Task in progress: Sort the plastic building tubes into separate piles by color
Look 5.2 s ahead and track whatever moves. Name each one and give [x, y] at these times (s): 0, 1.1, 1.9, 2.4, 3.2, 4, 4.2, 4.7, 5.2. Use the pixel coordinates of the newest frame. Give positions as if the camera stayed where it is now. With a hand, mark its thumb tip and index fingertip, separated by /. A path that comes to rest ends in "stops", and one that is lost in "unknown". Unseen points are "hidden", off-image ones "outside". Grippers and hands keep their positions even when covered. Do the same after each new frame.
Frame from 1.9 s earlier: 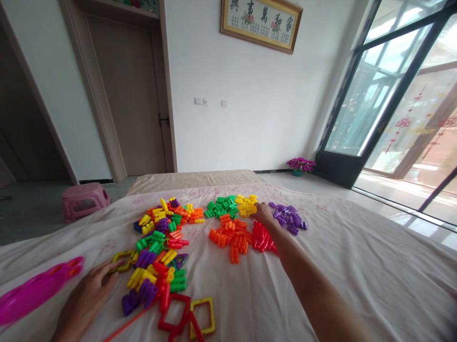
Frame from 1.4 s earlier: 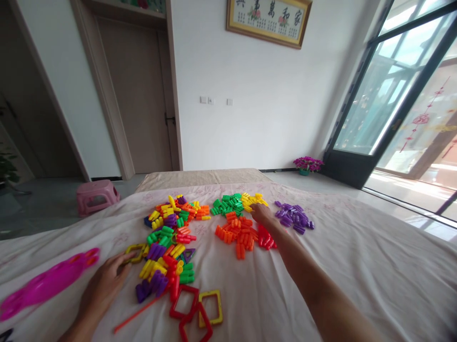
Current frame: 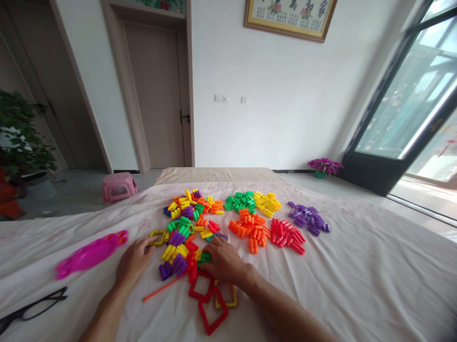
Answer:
green tube block: [205, 256] [241, 208] hidden hidden hidden hidden hidden hidden hidden
green tube block: [202, 264] [202, 264] [203, 262] [214, 236] hidden hidden hidden hidden hidden
red tube block: [214, 226] [214, 226] [214, 226] [214, 226] [214, 226] [202, 226] [201, 230] [207, 234] [274, 212]
left hand: [152, 246]/[157, 238] [152, 246]/[157, 238] [152, 246]/[156, 238] [152, 246]/[156, 238] [152, 245]/[157, 237] [186, 241]/[186, 235] [190, 242]/[190, 239] [193, 246]/[192, 241] [182, 243]/[182, 236]
right hand: [203, 268]/[204, 255] [239, 211]/[237, 203] [206, 267]/[205, 259] [219, 240]/[216, 236] [212, 236]/[205, 219] [204, 232]/[204, 221] [200, 235]/[199, 226] [200, 236]/[199, 230] [272, 208]/[265, 205]

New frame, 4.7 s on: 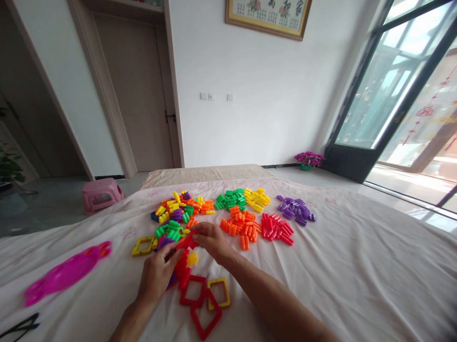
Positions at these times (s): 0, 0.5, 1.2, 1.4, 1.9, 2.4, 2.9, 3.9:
red tube block: [190, 238] [258, 208] hidden hidden hidden hidden hidden hidden
red tube block: [182, 245] [174, 244] [179, 245] [181, 246] [255, 216] hidden hidden hidden
yellow tube block: [196, 236] [196, 236] [196, 236] [196, 236] [196, 236] [196, 236] [194, 237] [257, 198]
left hand: [182, 250]/[182, 244] [170, 248]/[171, 240] [174, 248]/[173, 242] [179, 250]/[176, 244] [134, 248]/[132, 241] [140, 248]/[142, 245] stops
right hand: [189, 238]/[188, 232] [260, 203]/[253, 201] [204, 235]/[199, 231] [185, 252]/[182, 244] [256, 210]/[254, 215] [224, 222]/[222, 226] [196, 242]/[192, 239] [254, 198]/[257, 192]

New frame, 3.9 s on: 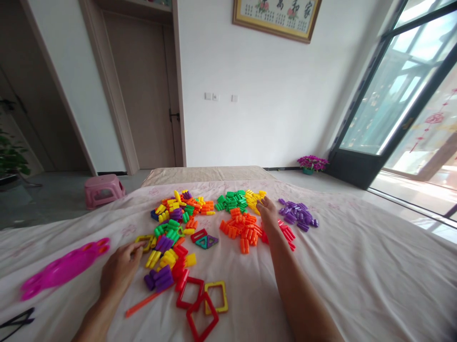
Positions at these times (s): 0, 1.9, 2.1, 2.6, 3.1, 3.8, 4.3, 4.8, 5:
orange tube block: [180, 251] [180, 251] [180, 251] [186, 249] [228, 220] hidden hidden hidden hidden
right hand: [255, 201]/[259, 194] [238, 210]/[234, 203] [209, 230]/[201, 226] [191, 256]/[184, 256] [227, 217]/[223, 216] [257, 211]/[251, 207] [272, 218]/[266, 211] [266, 230]/[257, 221] [233, 231]/[221, 227]

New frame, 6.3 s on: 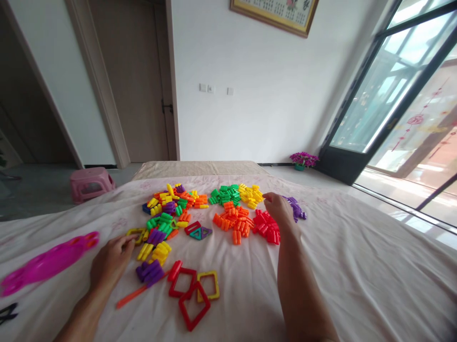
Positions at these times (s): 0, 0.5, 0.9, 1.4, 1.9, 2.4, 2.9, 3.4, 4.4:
small orange tube: [173, 235] [173, 235] [177, 241] [204, 210] stops
red tube block: [175, 271] [175, 271] [175, 271] [175, 271] [175, 271] [187, 236] [258, 213] hidden hidden
right hand: [266, 201]/[262, 197] [184, 244]/[172, 233] [179, 243]/[175, 240] [204, 213]/[204, 213] [189, 246]/[180, 244] [189, 237]/[184, 238] [255, 207]/[253, 204] [191, 292]/[189, 285] [176, 296]/[173, 275]

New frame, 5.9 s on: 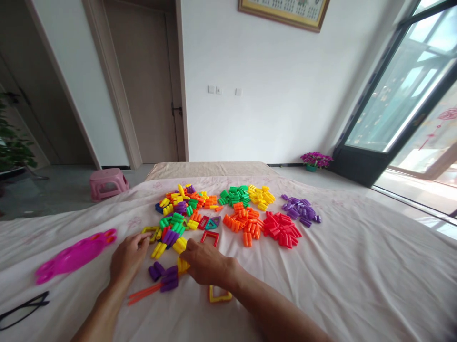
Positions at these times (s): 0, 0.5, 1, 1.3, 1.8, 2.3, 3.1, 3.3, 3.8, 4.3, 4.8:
yellow tube block: [184, 264] [219, 219] [263, 198] hidden hidden hidden hidden hidden hidden hidden hidden
yellow tube block: [180, 245] [180, 245] [180, 245] [180, 245] [180, 249] [225, 207] hidden hidden hidden hidden hidden
purple tube block: [169, 278] [169, 278] [169, 278] [169, 278] [169, 278] [169, 278] [169, 278] [169, 280] [225, 204] [296, 203] hidden
right hand: [190, 270]/[185, 263] [223, 227]/[218, 217] [264, 203]/[263, 193] [231, 212]/[224, 209] [180, 261]/[176, 248] [224, 212]/[224, 201] [182, 260]/[177, 254] [167, 292]/[166, 274] [223, 205]/[222, 204] [287, 199]/[291, 197] [217, 216]/[214, 208]

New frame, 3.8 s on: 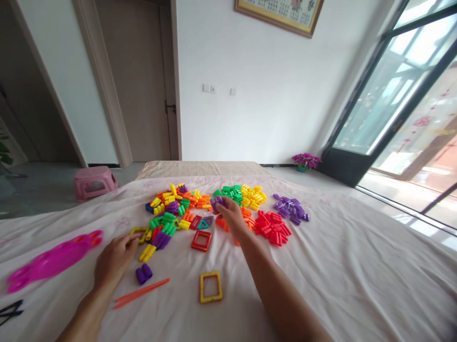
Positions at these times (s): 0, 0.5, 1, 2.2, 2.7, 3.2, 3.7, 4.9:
purple tube block: [217, 203] [286, 203] hidden hidden hidden hidden hidden hidden
purple tube block: [161, 240] [161, 240] [161, 240] [170, 252] [218, 200] [280, 202] hidden hidden
short purple tube block: [144, 274] [144, 274] [144, 274] [144, 274] [144, 274] [144, 274] [144, 274] [169, 266]
right hand: [216, 205]/[215, 203] [279, 198]/[282, 196] [210, 215]/[206, 208] [168, 261]/[170, 251] [223, 199]/[220, 196] [275, 203]/[280, 201] [216, 208]/[214, 200] [176, 271]/[166, 266]

